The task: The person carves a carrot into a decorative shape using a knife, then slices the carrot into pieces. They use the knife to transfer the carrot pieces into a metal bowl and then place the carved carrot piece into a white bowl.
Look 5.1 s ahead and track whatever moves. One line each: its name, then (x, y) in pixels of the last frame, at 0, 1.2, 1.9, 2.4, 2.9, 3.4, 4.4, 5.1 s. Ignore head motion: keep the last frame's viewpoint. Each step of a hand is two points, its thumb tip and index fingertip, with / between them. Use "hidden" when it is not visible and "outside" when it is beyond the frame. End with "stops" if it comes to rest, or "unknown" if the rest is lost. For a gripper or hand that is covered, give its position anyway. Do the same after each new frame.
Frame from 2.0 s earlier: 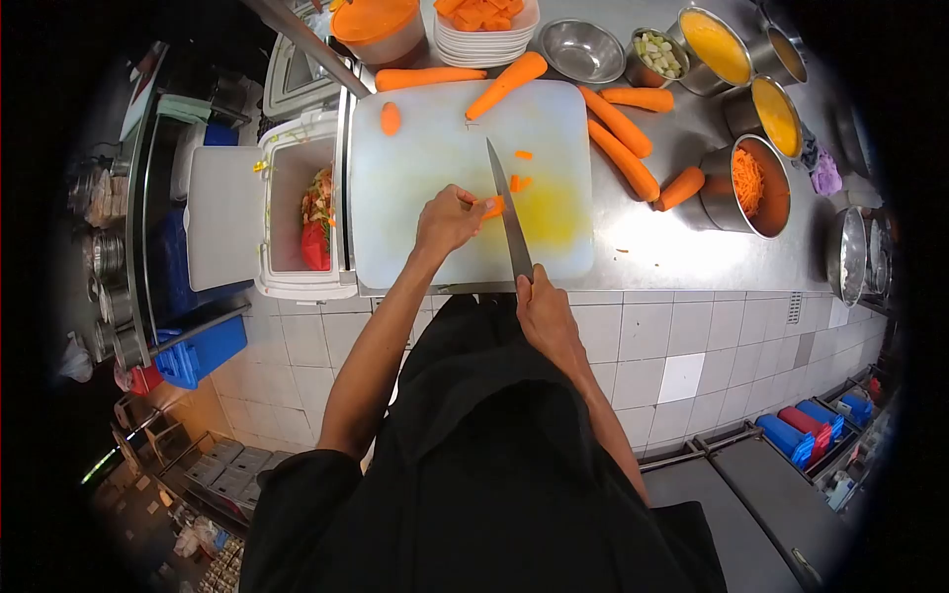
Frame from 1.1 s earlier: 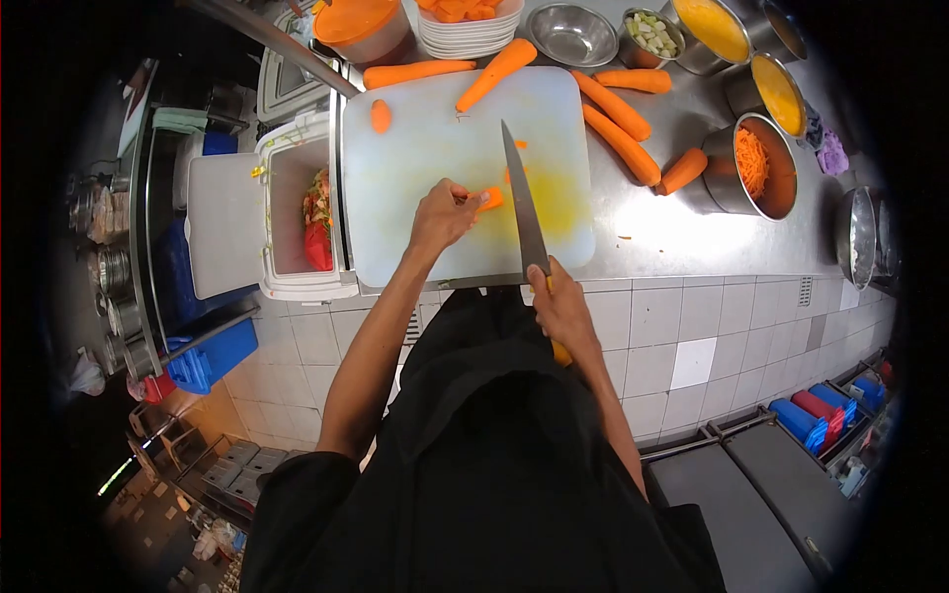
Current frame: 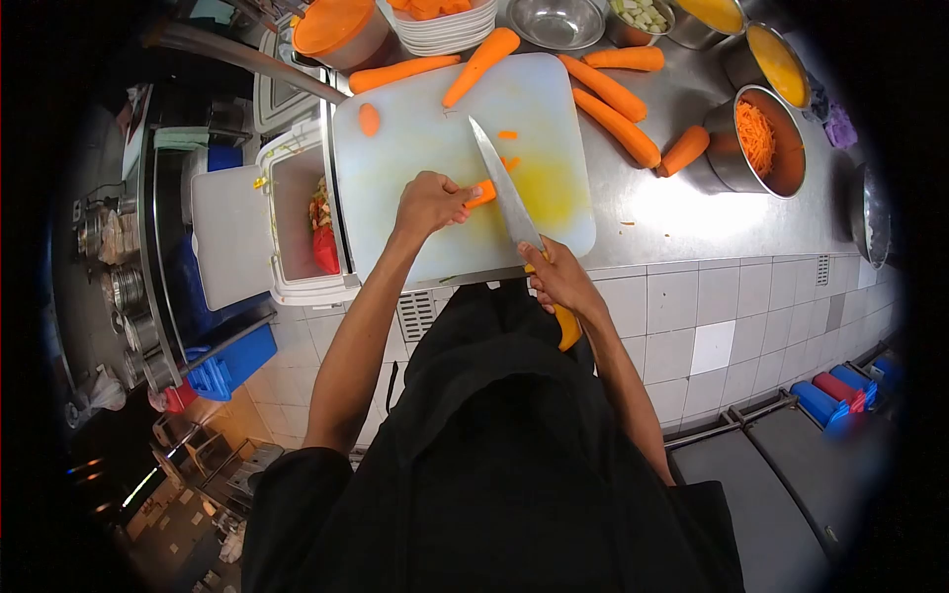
large knife with yellow handle: (522, 230) (552, 208) (574, 211) (572, 211) (573, 213) (573, 214) (612, 110) (511, 237)
carved carrot block: (480, 193) hidden (478, 171) (456, 174) (458, 181) (442, 196) (472, 207) (460, 219)
small carrot sliver: hidden (508, 136) (501, 113) stops
left hand: (479, 189)/(458, 205) (505, 141)/(483, 122) (491, 188)/(467, 143) (480, 192)/(443, 154) (457, 197)/(442, 161) (443, 208)/(446, 176) (477, 233)/(483, 188) (461, 220)/(441, 219)
right hand: (521, 244)/(523, 254) (545, 220)/(543, 232) (568, 235)/(569, 245) (566, 235)/(571, 248) (567, 237)/(573, 250) (566, 237)/(573, 249) (603, 137)/(607, 152) (513, 261)/(517, 278)

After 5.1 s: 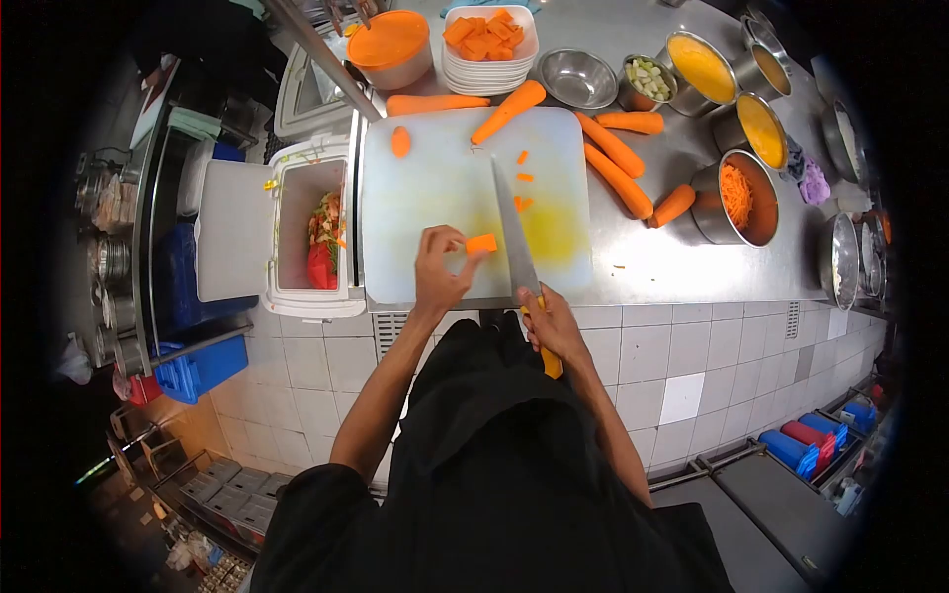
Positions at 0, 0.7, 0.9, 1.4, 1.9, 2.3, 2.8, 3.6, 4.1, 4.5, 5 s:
left hand: (481, 246)/(463, 242) (494, 238)/(461, 248) (499, 243)/(461, 266) (496, 242)/(462, 262) stops
right hand: (523, 288)/(522, 305) (524, 293)/(525, 311) (525, 293)/(527, 309) (526, 289)/(531, 306) (514, 284)/(519, 296) (510, 279)/(517, 288) (509, 277)/(516, 286) (525, 300)/(527, 310) (520, 302)/(526, 311) (525, 303)/(529, 307) (520, 296)/(524, 303)

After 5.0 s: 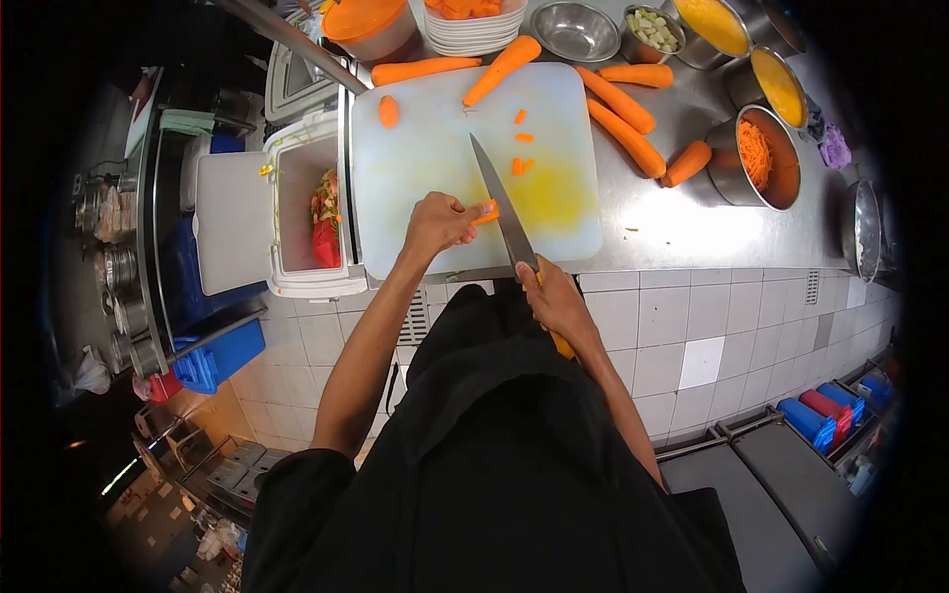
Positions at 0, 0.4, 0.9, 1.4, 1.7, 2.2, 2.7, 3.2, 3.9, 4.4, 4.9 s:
large knife with yellow handle: (517, 243) (513, 238) (533, 229) (532, 238) (522, 244) (518, 250) (512, 244) (515, 251) (543, 261) (534, 254) (532, 256)
small carrot sliver: hidden hidden (514, 194) (491, 159) stops
left hand: (492, 206)/(464, 229) (492, 206)/(464, 228) (487, 205)/(449, 213) (470, 154)/(453, 159) (486, 209)/(461, 220) stops
right hand: (524, 265)/(529, 272) (515, 258)/(522, 269) (530, 248)/(529, 259) (540, 268)/(547, 275) (528, 272)/(536, 279) (525, 284)/(535, 285) (520, 278)/(530, 282) (521, 279)/(529, 284) (542, 271)/(540, 281) (533, 265)/(527, 273) (533, 270)/(527, 271)

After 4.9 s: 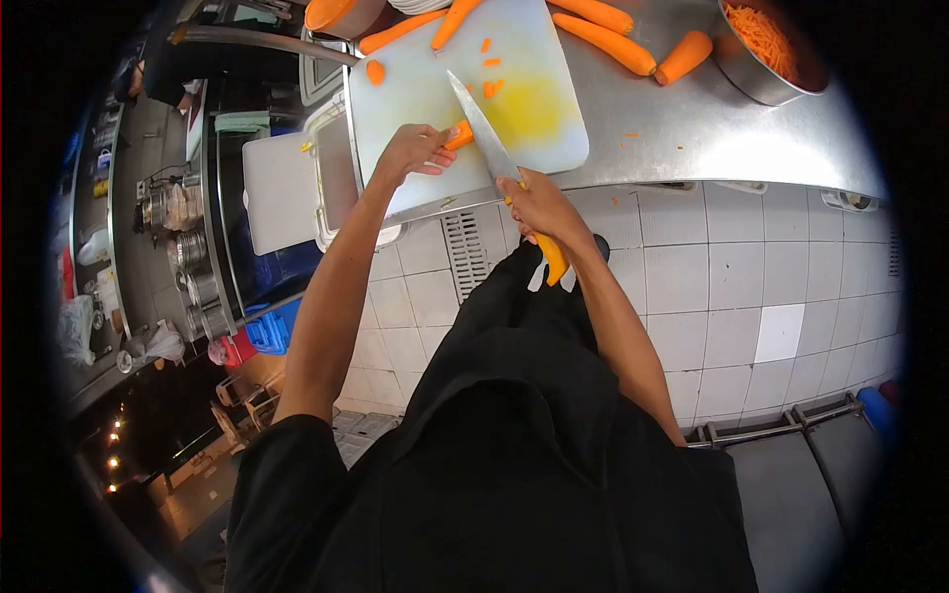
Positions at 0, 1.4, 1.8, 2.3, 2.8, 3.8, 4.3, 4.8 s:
large knife with yellow handle: (503, 169) (490, 156) (506, 147) (571, 146) (565, 173) (547, 182) (518, 194) (501, 207)
carved carrot block: (458, 136) (457, 136) (459, 135) (456, 137) (376, 195) (352, 212) (456, 156) (464, 157)
small carrot sliver: hidden hidden (491, 117) (437, 101) stops
left hand: (461, 128)/(446, 146) (461, 126)/(446, 145) (466, 107)/(435, 104) (464, 148)/(457, 124) (379, 201)/(350, 231) (359, 215)/(321, 230) (463, 167)/(445, 138) (469, 145)/(448, 159)
right hand: (501, 181)/(505, 187) (487, 166)/(493, 180) (499, 157)/(505, 169) (563, 161)/(574, 180) (567, 193)/(571, 208) (547, 211)/(555, 223) (517, 214)/(524, 220) (501, 228)/(509, 238)

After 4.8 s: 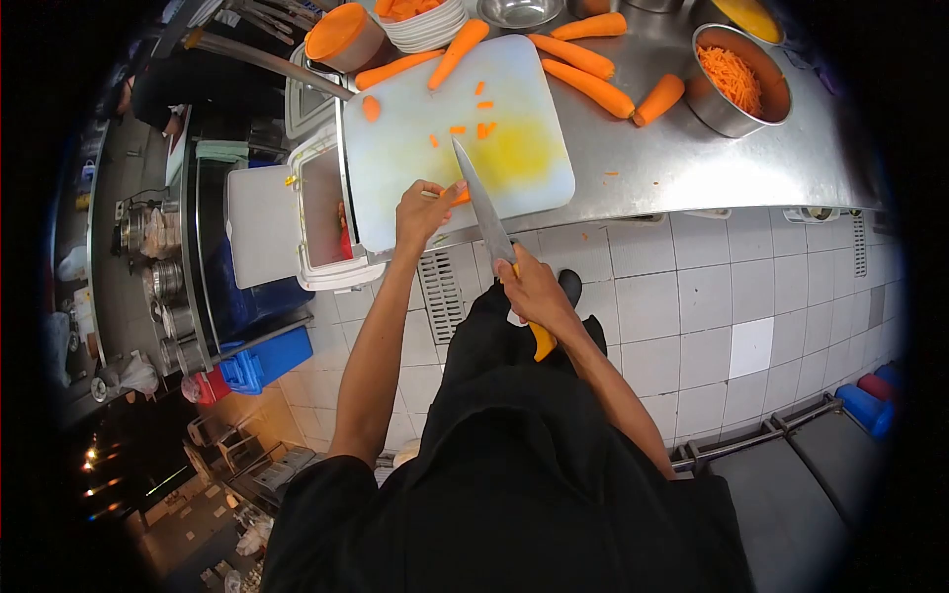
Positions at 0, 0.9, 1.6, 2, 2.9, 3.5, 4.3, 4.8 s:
large knife with yellow handle: (498, 243) (495, 243) (486, 236) (495, 238) (492, 244) (487, 242) (507, 222) (551, 222)
left hand: (466, 184)/(442, 197) (461, 184)/(441, 200) (460, 185)/(441, 203) (458, 185)/(443, 203) (457, 183)/(443, 203) (459, 185)/(444, 205) (480, 166)/(445, 151) (461, 200)/(452, 169)
right hand: (500, 262)/(506, 272) (499, 263)/(508, 271) (489, 250)/(498, 263) (498, 257)/(500, 263) (496, 266)/(507, 269) (489, 255)/(500, 269) (501, 239)/(501, 242) (546, 238)/(548, 244)

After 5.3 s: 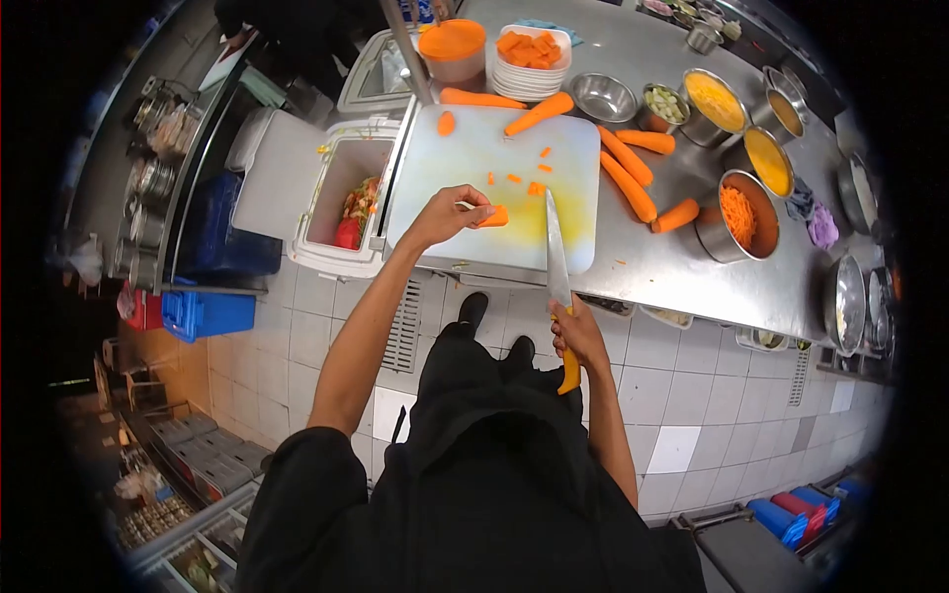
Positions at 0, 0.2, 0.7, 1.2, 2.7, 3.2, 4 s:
large knife with yellow handle: (560, 288) (567, 288) (574, 284) (521, 259) (515, 256) (515, 254) (511, 246)
left hand: (489, 210)/(486, 211) (469, 201)/(475, 205) (488, 229)/(483, 203) (488, 196)/(465, 203) (499, 206)/(467, 212) stops
right hand: (550, 302)/(552, 307) (557, 302)/(558, 306) (570, 302)/(573, 311) (518, 273)/(518, 285) (512, 268)/(510, 280) (512, 263)/(510, 276) (507, 255)/(510, 264)

